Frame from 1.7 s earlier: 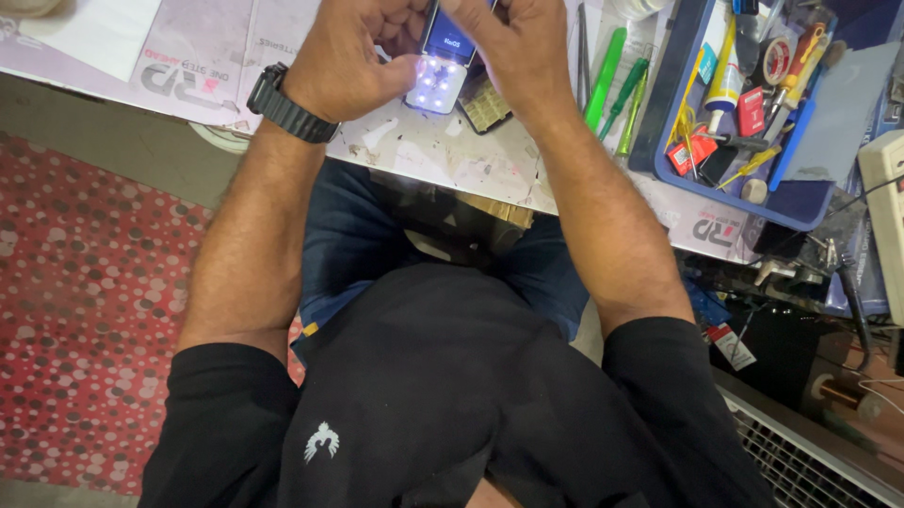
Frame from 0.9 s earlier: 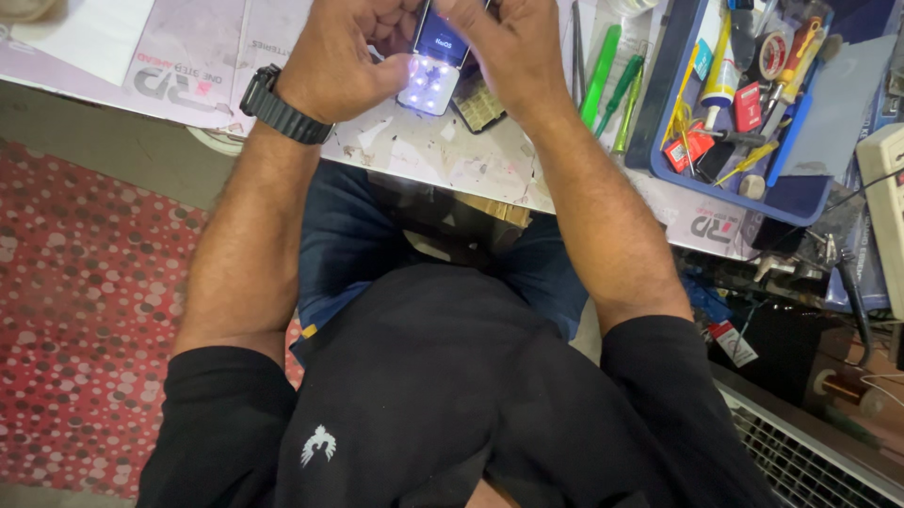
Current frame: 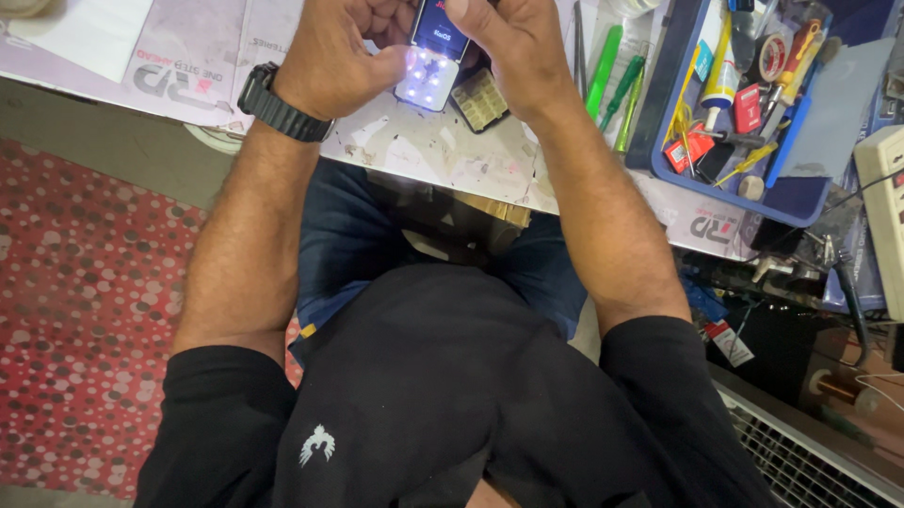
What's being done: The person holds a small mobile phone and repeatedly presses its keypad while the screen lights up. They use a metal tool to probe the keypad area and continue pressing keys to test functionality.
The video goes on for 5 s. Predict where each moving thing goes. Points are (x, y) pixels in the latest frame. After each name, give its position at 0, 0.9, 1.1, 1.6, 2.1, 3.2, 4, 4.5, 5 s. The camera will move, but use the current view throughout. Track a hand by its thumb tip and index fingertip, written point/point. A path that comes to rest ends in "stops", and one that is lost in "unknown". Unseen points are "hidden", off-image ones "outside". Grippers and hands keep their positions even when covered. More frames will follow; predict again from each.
left hand: (411, 53)/(415, 34) (413, 53)/(410, 37) (412, 53)/(410, 39) (411, 52)/(408, 36) (405, 56)/(402, 42) (405, 56)/(405, 42) (407, 55)/(395, 46) stops
right hand: (455, 5)/(446, 10) (459, 25)/(451, 15) (468, 24)/(456, 20) outside/(451, 20) (454, 3)/(444, 13) (442, 16)/(440, 13) stops

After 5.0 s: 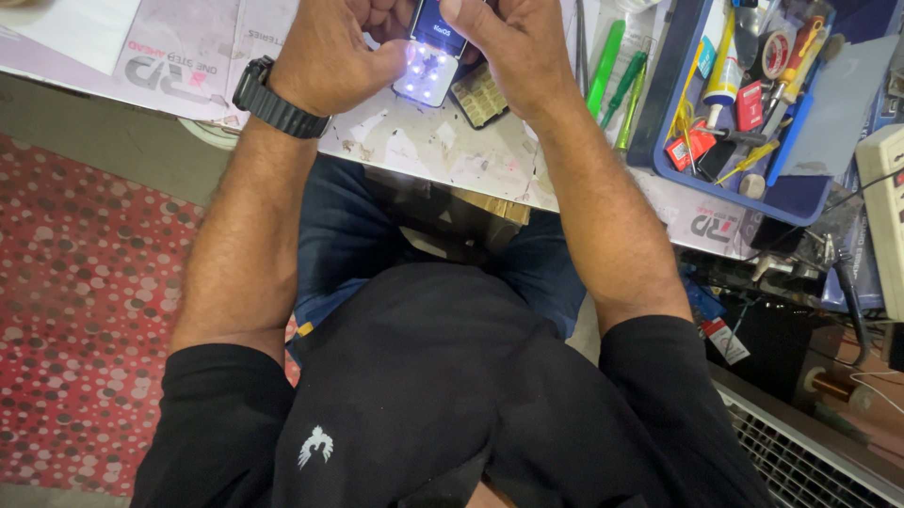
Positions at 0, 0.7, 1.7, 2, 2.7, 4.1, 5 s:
small keypad phone without front cover: (435, 45) (435, 46) (434, 48) (435, 47) (436, 46) (443, 4) (424, 36)
left hand: (403, 50)/(397, 40) (401, 55)/(395, 47) (401, 50)/(397, 40) (399, 47)/(395, 39) (402, 42)/(397, 40) (414, 11)/(407, 1) (405, 5)/(407, 21)
right hand: (447, 3)/(445, 10) (451, 9)/(446, 16) (444, 2)/(443, 11) (448, 6)/(449, 15) (459, 5)/(456, 19) (456, 26)/outside unknown

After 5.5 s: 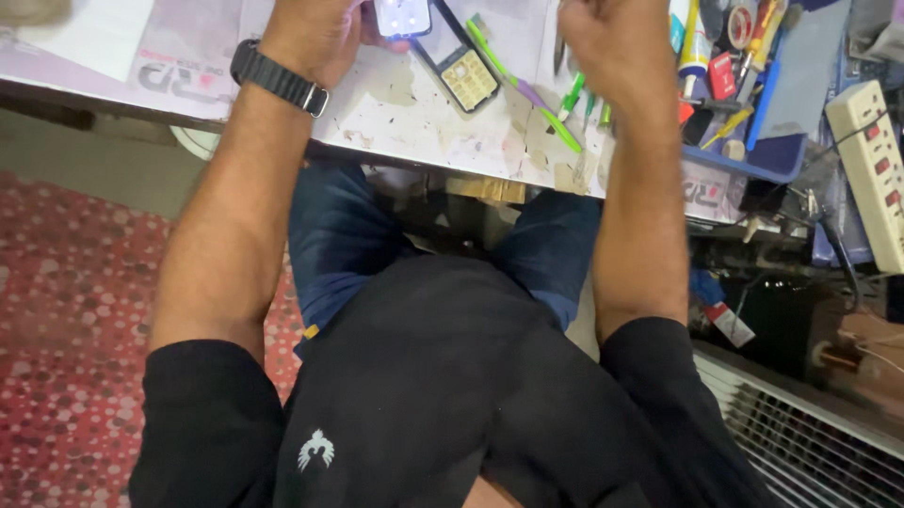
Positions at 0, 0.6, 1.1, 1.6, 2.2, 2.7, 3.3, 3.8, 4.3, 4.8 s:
small keypad phone without front cover: (409, 7) outside outside outside outside stops
metal tweezers: (561, 42) outside outside outside outside outside outside outside outside outside
right hand: (572, 3)/(574, 16) outside outside (487, 5)/outside (493, 11)/outside (488, 7)/outside (483, 12)/outside (483, 13)/outside stops

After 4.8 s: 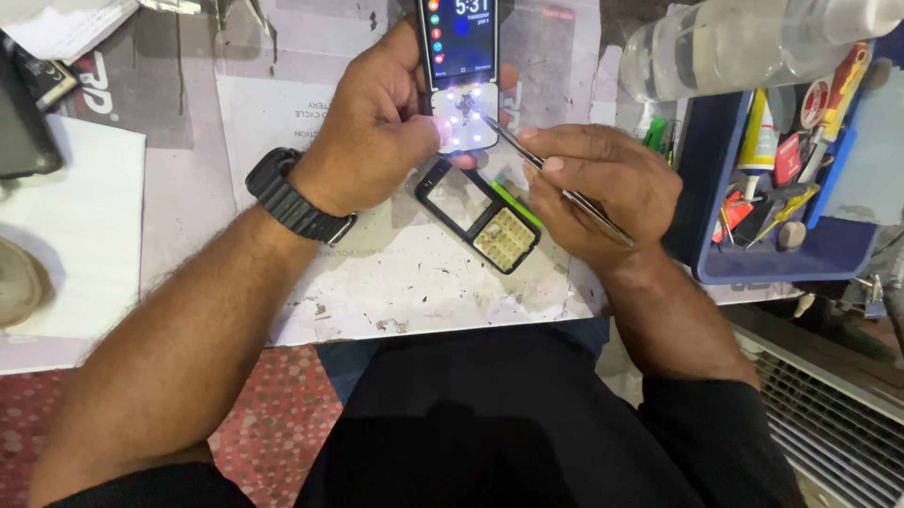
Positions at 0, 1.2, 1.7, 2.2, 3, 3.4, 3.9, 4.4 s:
small keypad phone without front cover: (462, 75) (459, 72) (459, 74) (460, 77) (471, 119) (477, 116) (469, 89) (472, 85)
left hand: (443, 120)/(480, 34) (458, 115)/(477, 36) (455, 113)/(475, 49) (453, 118)/(476, 51) (447, 123)/(453, 135) (443, 123)/(463, 131) (451, 126)/(496, 70) (451, 125)/(491, 71)

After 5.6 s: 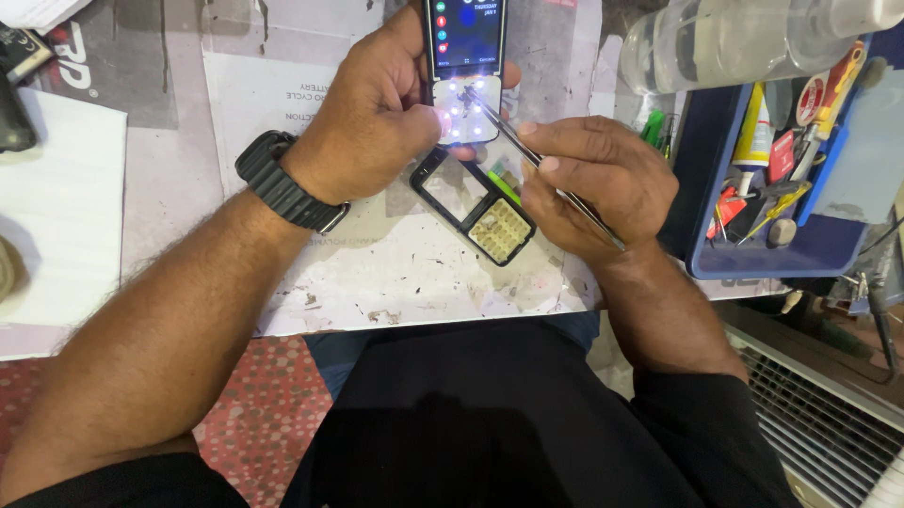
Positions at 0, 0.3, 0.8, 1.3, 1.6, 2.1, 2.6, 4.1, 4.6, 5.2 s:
metal tweezers: (548, 172) (546, 170) (552, 177) (545, 176) (550, 181) (548, 176) (551, 174) (583, 183) (670, 169) (659, 135)
left hand: (446, 109)/(485, 32) (451, 110)/(487, 34) (446, 109)/(486, 27) (458, 110)/(488, 38) (460, 109)/(488, 34) (451, 110)/(483, 37) (449, 111)/(480, 35) (423, 114)/(484, 62) (447, 95)/(481, 72) (432, 104)/(497, 65)
right hand: (517, 159)/(553, 162) (515, 158)/(550, 163) (515, 158)/(550, 163) (513, 159)/(552, 164) (511, 162)/(550, 165) (515, 158)/(550, 163) (518, 155)/(554, 159) (546, 167)/(595, 165) (676, 166)/(669, 139) (756, 101)/(652, 109)

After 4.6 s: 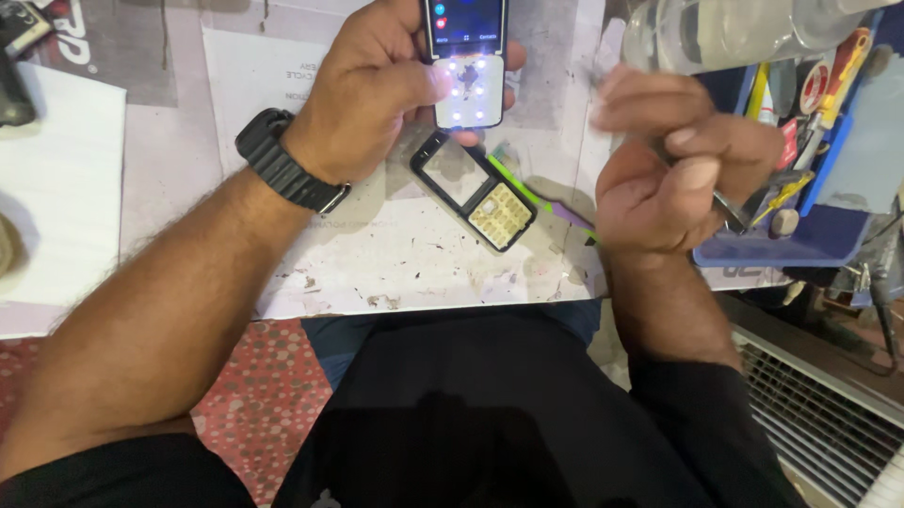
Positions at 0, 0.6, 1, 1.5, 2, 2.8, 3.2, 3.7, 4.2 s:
small keypad phone without front cover: (466, 51) (470, 62) (467, 54) (466, 62) (474, 47) (474, 33) (473, 47) (472, 59) (471, 58)
metal tweezers: (671, 152) (660, 118) (579, 81) (571, 101) (574, 95) (570, 87) (575, 90) (568, 99) (571, 101)
left hand: (449, 78)/(483, 55) (434, 88)/(499, 48) (444, 89)/(487, 70) (454, 93)/(504, 63) (458, 90)/(496, 9) (457, 88)/(495, 6) (480, 97)/(494, 25) (501, 109)/(507, 48) (497, 108)/(507, 52)
right hand: (678, 149)/(670, 122) (758, 81)/(654, 91) (493, 107)/(515, 77) (486, 116)/(504, 100) (491, 111)/(505, 96) (491, 109)/(506, 95) (492, 106)/(506, 84) (487, 113)/(493, 88) (489, 114)/(492, 90)

